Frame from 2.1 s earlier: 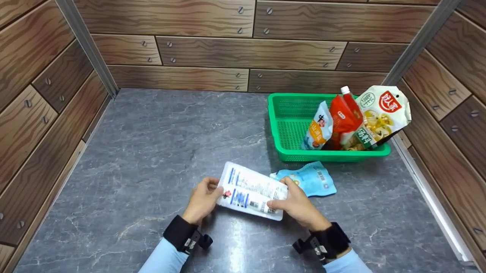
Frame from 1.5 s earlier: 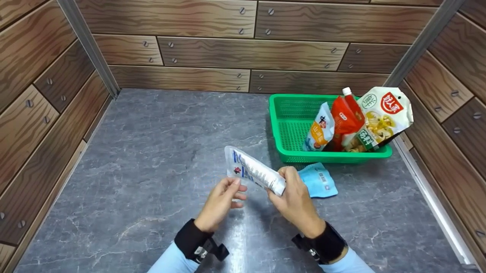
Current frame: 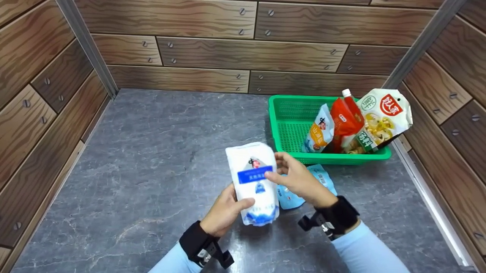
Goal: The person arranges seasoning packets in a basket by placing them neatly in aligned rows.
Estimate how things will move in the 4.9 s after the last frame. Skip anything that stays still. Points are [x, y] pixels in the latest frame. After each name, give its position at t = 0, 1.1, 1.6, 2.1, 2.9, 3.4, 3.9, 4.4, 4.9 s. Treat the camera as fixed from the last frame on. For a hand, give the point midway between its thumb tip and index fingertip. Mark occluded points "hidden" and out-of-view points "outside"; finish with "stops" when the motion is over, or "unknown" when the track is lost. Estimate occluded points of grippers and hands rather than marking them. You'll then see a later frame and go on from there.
white salt packet with blue stripe: [254, 184] [274, 196] [275, 190] [300, 149] [307, 115] [302, 124] [301, 131] [305, 130] [305, 130]
left hand: [261, 191] [278, 195] [275, 191] [269, 166] [283, 157] [286, 156] [285, 156] [280, 159] [268, 180]
right hand: [272, 168] [285, 177] [289, 179] [313, 138] [324, 103] [317, 116] [318, 125] [325, 127] [335, 165]

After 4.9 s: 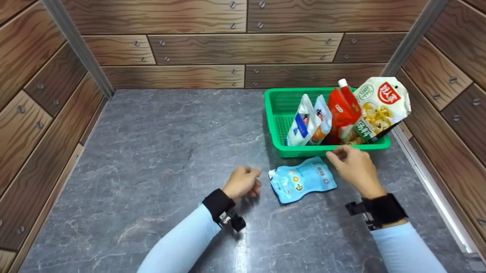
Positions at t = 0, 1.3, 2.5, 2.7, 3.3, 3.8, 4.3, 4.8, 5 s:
light blue Heinz spouted pouch: [303, 180] [292, 183] [271, 184] [270, 184] [259, 172] [244, 183] [238, 182] [246, 183] [254, 189]
left hand: [267, 175] [276, 186] [252, 180] [242, 175] [260, 179] [261, 177] [255, 178] [264, 181] [271, 186]
right hand: [333, 156] [318, 176] [298, 175] [297, 174] [285, 177] [271, 198] [258, 208] [277, 155] [273, 162]

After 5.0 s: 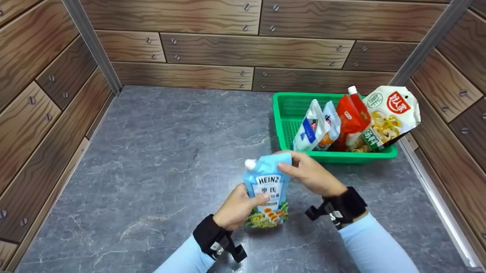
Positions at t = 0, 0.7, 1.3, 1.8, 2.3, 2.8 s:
light blue Heinz spouted pouch: [267, 192] [280, 192] [293, 188] [307, 177] [314, 135] [306, 117]
left hand: [278, 190] [266, 168] [284, 155] [292, 156] stops
right hand: [280, 165] [293, 178] [310, 176] [324, 164] [334, 123] [323, 105]

